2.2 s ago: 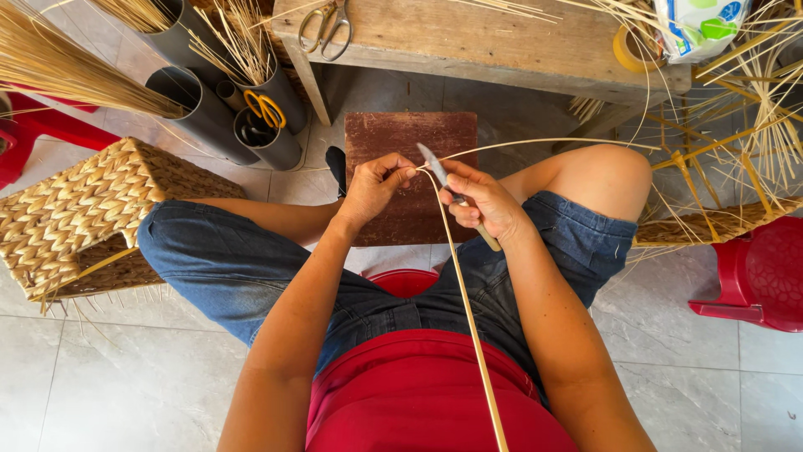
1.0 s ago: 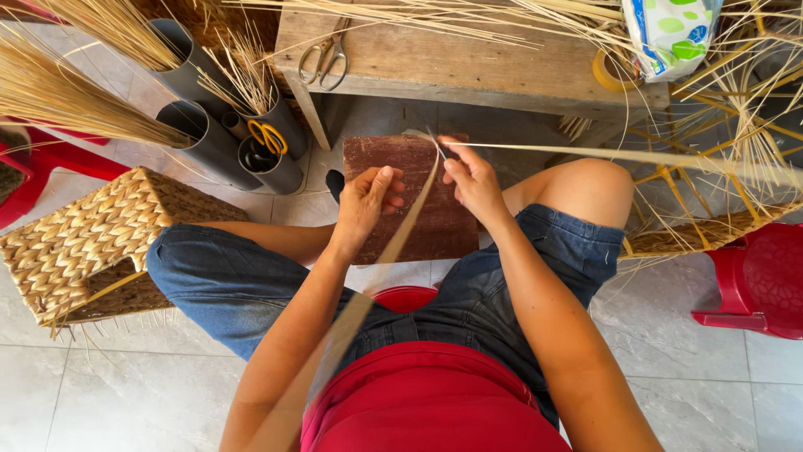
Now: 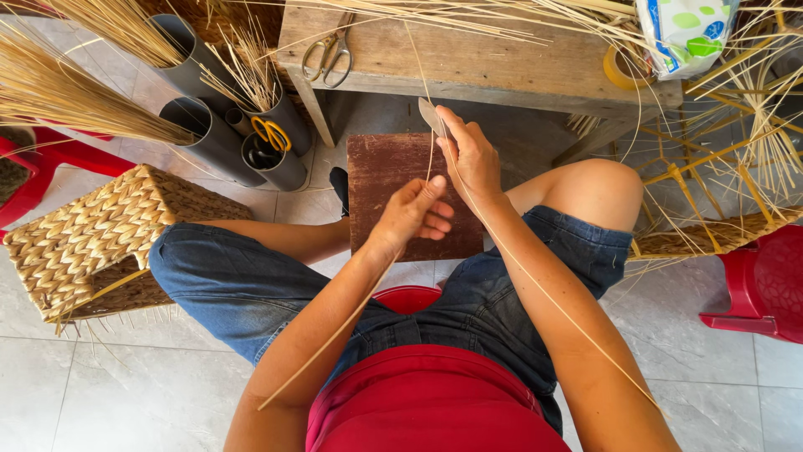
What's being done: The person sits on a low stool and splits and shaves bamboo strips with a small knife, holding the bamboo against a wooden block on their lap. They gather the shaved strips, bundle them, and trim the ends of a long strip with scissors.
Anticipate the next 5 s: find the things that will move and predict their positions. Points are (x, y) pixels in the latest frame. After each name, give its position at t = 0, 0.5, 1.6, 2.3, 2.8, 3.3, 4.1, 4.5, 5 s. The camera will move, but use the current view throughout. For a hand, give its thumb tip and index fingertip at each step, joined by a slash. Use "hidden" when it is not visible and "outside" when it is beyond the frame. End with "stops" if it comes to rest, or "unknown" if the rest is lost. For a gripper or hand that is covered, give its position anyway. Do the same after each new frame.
small knife with wooden handle: (445, 138) (441, 144) (470, 157) (472, 135) (551, 156) (588, 88) (575, 17) (548, 93) (528, 82)
thin curved bamboo strip: (408, 232) (414, 218) (390, 252) (403, 241) (358, 246) (371, 175) (390, 88) stops
thin straight bamboo strip: (502, 247) (452, 249) (396, 254) (409, 248) (611, 207) (566, 181) (486, 145) (392, 126) (429, 116)
left hand: (438, 184)/(441, 198) (434, 186)/(442, 185) (386, 258)/(386, 277) (399, 241)/(417, 254) (361, 233)/(381, 238) (370, 108)/(389, 104) (476, 157)/(500, 157) (378, 165)/(397, 160) (379, 186)/(400, 186)
right hand: (441, 141)/(441, 110) (434, 141)/(440, 102) (461, 142)/(453, 113) (463, 131)/(476, 87) (546, 99)/(544, 84) (597, 25)/(593, 6) outside/(560, 2) (520, 48)/(508, 31) (503, 50)/(485, 16)

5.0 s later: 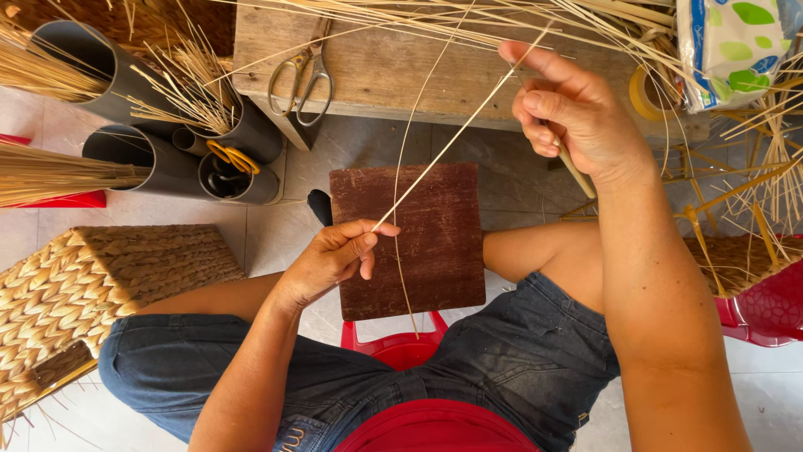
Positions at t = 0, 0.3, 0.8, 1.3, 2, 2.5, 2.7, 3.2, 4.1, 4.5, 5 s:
small knife with wooden handle: (555, 136) (568, 145) (480, 153) (447, 203) (428, 214) stops
large metal scissors with brass handles: (311, 60) (311, 60) (311, 60) (311, 60) (319, 53) (326, 84) (356, 113) (380, 138) (536, 114) (565, 119) (463, 120)
thin straight bamboo strip: (434, 163) (425, 162) (308, 130) (332, 137) (315, 115) (331, 137) (345, 128) (381, 126) (449, 141) (449, 165) (438, 186)
left hand: (374, 237)/(397, 231) (361, 231)/(383, 225) (320, 188)/(332, 173) (341, 180)/(354, 167) (305, 58)/(301, 70) (348, 116)/(345, 127) (387, 137)/(384, 148) (415, 174)/(409, 177) (383, 232)/(402, 233) (381, 241)/(400, 246) (425, 237)/(454, 239)
right hand: (529, 100)/(508, 48) (541, 98)/(520, 54) (473, 128)/(470, 124) (433, 177)/(434, 180) (459, 195)/(451, 180) (431, 171)/(419, 156) (425, 142)/(414, 131) (420, 140)/(406, 164) (520, 147)/(518, 97) (552, 158)/(548, 114) (450, 167)/(452, 121)

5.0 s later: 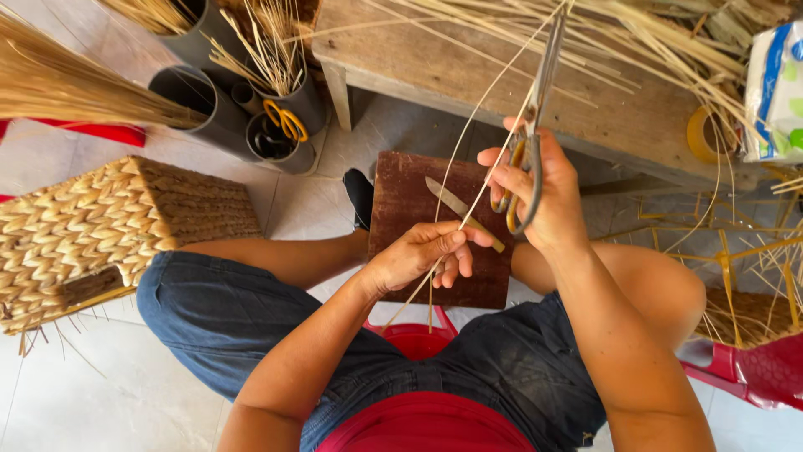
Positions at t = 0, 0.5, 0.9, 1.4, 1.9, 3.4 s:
large metal scissors with brass handles: (532, 126) (659, 99) (723, 105) (659, 105) (650, 109) (615, 108)
thin straight bamboo strip: (483, 188) (523, 170) (449, 154) (323, 107) (133, 95) (247, 56)
left hand: (461, 234)/(487, 243) (449, 221)/(462, 224) (415, 198)/(428, 197) (355, 161)/(356, 155) (243, 98)/(240, 94) (227, 11)/outside
right hand: (501, 171)/(512, 127) (594, 123)/(636, 94) (661, 118)/(709, 90) (611, 127)/(642, 97) (605, 137)/(633, 105) (578, 146)/(600, 111)

